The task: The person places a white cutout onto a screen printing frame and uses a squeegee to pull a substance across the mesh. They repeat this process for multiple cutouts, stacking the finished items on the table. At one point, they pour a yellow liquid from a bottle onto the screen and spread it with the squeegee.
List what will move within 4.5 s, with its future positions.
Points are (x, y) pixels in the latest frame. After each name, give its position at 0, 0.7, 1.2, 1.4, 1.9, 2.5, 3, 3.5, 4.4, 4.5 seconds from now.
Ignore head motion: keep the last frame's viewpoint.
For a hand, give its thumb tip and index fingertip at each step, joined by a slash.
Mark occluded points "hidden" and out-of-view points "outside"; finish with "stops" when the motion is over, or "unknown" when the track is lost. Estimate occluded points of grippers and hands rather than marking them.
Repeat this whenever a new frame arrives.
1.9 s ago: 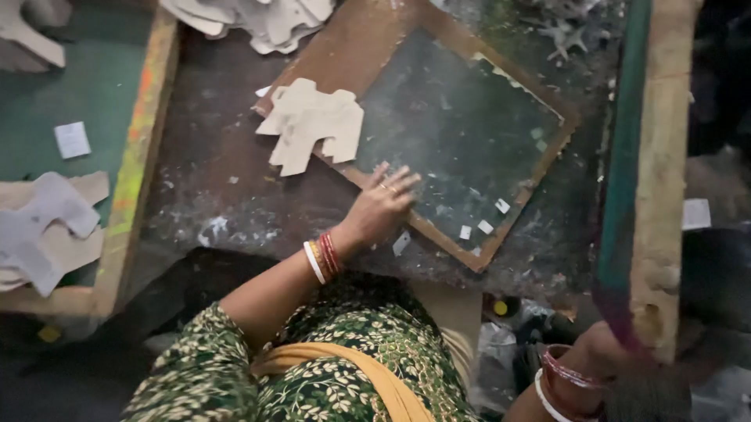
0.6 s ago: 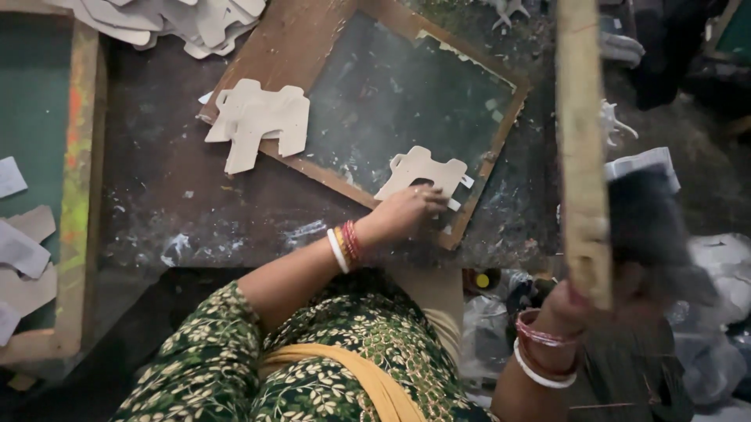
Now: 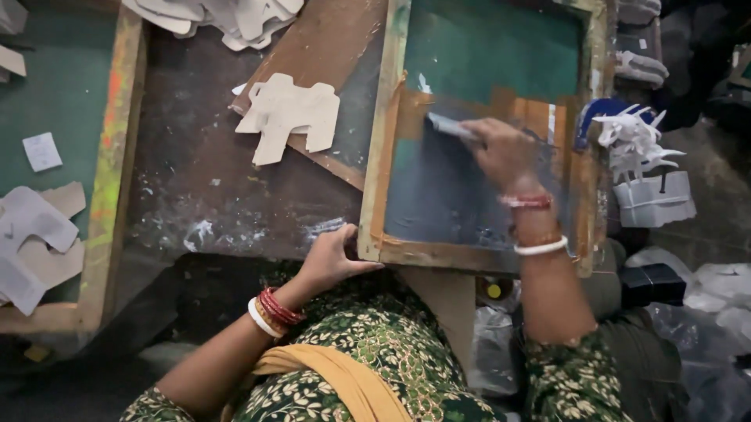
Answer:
wooden screen printing frame with green mesh: (487, 127) (481, 128) (482, 131) (485, 124) (480, 126) (574, 119) (589, 121) (601, 146) (579, 134) (542, 127)
small flat squeegee: (455, 129) (523, 211) (474, 146) (460, 124) (427, 236) (644, 237) (658, 248) (681, 252) (647, 215) (581, 218)
white H-shaped cutout: (296, 111) (296, 111) (296, 111) (296, 111) (296, 111) (296, 111) (284, 117) (431, 160) (440, 171) (440, 169)
left hand: (378, 266)/(360, 244) (373, 258)/(357, 235) (373, 264)/(353, 242) (371, 264)/(354, 237) (372, 263)/(349, 243) (416, 154)/(411, 144) (322, 147)/(320, 136) (443, 193)/(458, 178) (445, 222)/(452, 203) (433, 244)/(444, 232)
right hand: (464, 136)/(462, 125) (539, 231)/(515, 223) (482, 149)/(486, 143) (463, 136)/(461, 120) (442, 252)/(421, 232) (614, 262)/(640, 266) (587, 263)/(638, 271) (610, 269)/(660, 283) (634, 244)/(643, 240) (564, 233)/(575, 227)

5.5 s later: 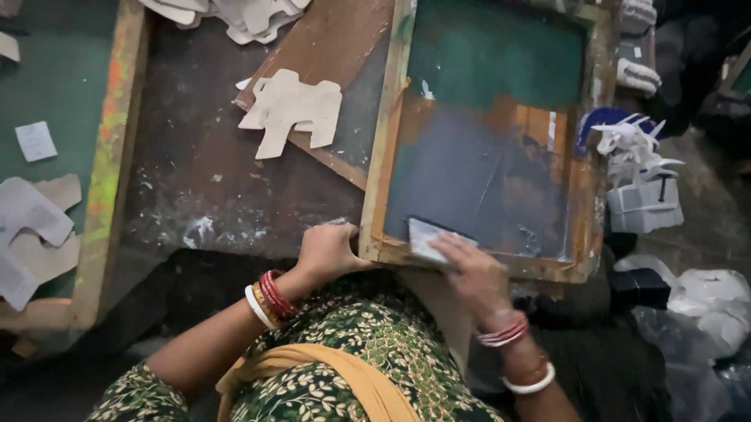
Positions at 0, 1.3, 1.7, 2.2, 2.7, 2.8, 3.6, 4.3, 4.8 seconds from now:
wooden screen printing frame with green mesh: (489, 131) (645, 118) (650, 150) (676, 155) (652, 202) (625, 185) (491, 126) (522, 125) (626, 136)
small flat squeegee: (439, 243) hidden hidden hidden hidden (704, 244) (464, 126) (517, 226) hidden
white H-shaped cutout: (298, 105) (289, 112) (416, 166) (457, 157) (451, 166) (448, 161) (439, 161) (429, 162) (427, 152)
left hand: (374, 266)/(351, 246) (325, 148)/(321, 141) (426, 200)/(443, 187) (457, 224)/(471, 194) (445, 217)/(456, 203) (444, 223)/(450, 212) (368, 254)/(351, 226) (410, 254)/(418, 223) (397, 123)/(391, 117)
right hand: (453, 260)/(435, 234) (652, 300)/(691, 316) (650, 309)/(693, 295) (726, 284)/(730, 240) (660, 296)/(706, 312) (629, 274)/(665, 280) (464, 150)/(460, 129) (494, 231)/(507, 214) (635, 291)/(683, 306)

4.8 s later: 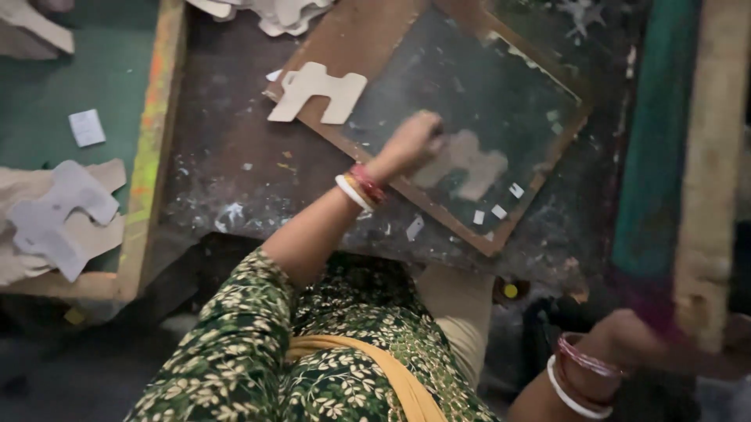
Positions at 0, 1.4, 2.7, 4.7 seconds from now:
wooden screen printing frame with green mesh: (683, 158) (681, 194) (526, 137) hidden
small flat squeegee: hidden outside (482, 175) hidden
white H-shaped cutout: (319, 89) (501, 163) hidden hidden
left hand: (436, 131)/(430, 125) (488, 203)/(500, 196) (393, 259)/(381, 234) (59, 176)/(19, 173)
right hand: (679, 323)/(734, 345) (717, 336)/outside (482, 195)/(472, 173) unknown

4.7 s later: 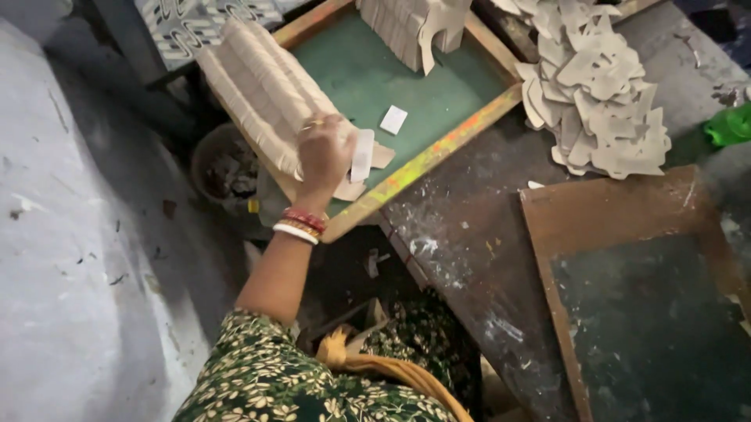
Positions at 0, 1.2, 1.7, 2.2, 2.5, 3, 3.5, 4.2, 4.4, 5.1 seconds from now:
wooden screen printing frame with green mesh: hidden hidden hidden outside outside outside outside outside (696, 413) (691, 411)
small flat squeegee: hidden hidden hidden hidden hidden hidden hidden outside (669, 387) outside
thick stack of white cutouts: (420, 26) (456, 4) (555, 248) (528, 226) (532, 247) stops
white H-shaped cutout: hidden hidden hidden hidden (553, 303) (599, 381) (620, 409) hidden hidden hidden
left hand: (355, 136)/(342, 119) (455, 21)/outside (574, 253)/(572, 219) (553, 289)/(601, 246) (537, 340)/(564, 332) (582, 416)/(601, 418) outside (521, 404)/(515, 369) (499, 407)/(493, 364) (495, 402)/(484, 358)

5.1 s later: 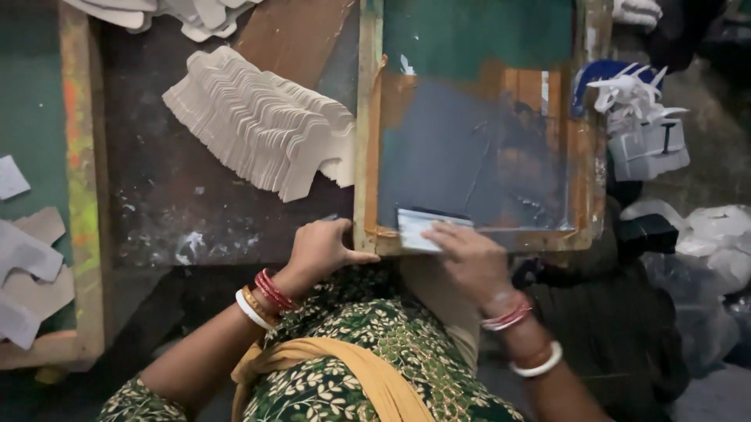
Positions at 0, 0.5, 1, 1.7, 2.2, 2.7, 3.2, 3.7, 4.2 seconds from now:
wooden screen printing frame with green mesh: (479, 115) (566, 114) (643, 156) (512, 121) (482, 109) (486, 110) (649, 153) (642, 143) (654, 153)
small flat squeegee: (432, 231) (620, 215) (560, 220) (474, 227) (415, 196) (464, 212) hidden hidden hidden
thick stack of white cutouts: (261, 123) (261, 123) (258, 126) (238, 121) stops
left hand: (374, 259)/(344, 237) (428, 330)/(448, 294) (352, 165)/(362, 140) (396, 250)/(400, 233) (372, 260)/(351, 236) (393, 269)/(379, 236) (401, 176)/(402, 173) (316, 127)/(308, 107) (396, 210)/(407, 193)
right hand: (446, 251)/(430, 227) (580, 265)/(615, 245) (656, 281)/(705, 294) (501, 255)/(500, 230) (423, 206)/(413, 194) (473, 234)/(475, 216) (656, 278)/(707, 286) (658, 304)/(720, 311) (683, 269)/(738, 301)

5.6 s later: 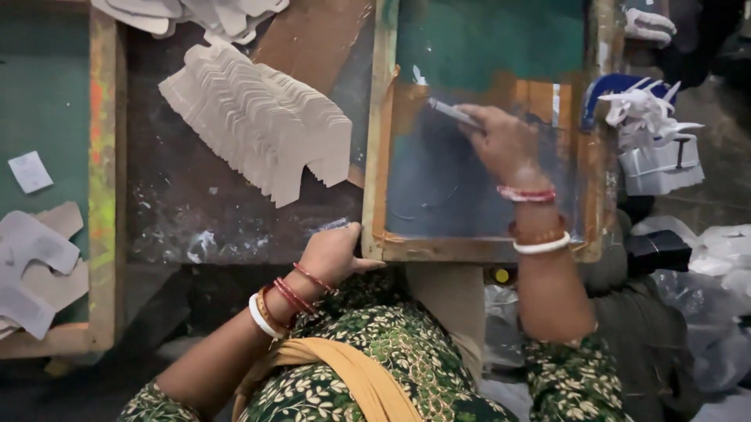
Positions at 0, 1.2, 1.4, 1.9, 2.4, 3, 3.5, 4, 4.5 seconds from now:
wooden screen printing frame with green mesh: (488, 120) (588, 139) (613, 146) (631, 155) (629, 169) (557, 139) (488, 127) stops
small flat squeegee: (455, 115) (664, 250) (691, 262) (700, 277) (715, 283) (602, 249) (456, 140) (466, 151) (421, 234)
white H-shaped cutout: hidden hidden hidden (328, 147) (453, 167) (449, 166) hidden hidden hidden
left hand: (381, 265)/(351, 242) (422, 152)/(414, 145) (377, 110)/(372, 104) (353, 186)/(362, 173) (459, 212)/(472, 196) (439, 249)/(449, 240) (448, 173)/(442, 140) (450, 163)/(452, 159) (406, 258)/(411, 227)
right hand: (463, 130)/(458, 113) (643, 283)/(670, 271) (625, 276)/(688, 298) (643, 301)/(717, 306) (645, 293)/(713, 317) (565, 259)/(574, 238) (480, 160)/(470, 144) (472, 177)/(465, 157) (433, 254)/(421, 236)

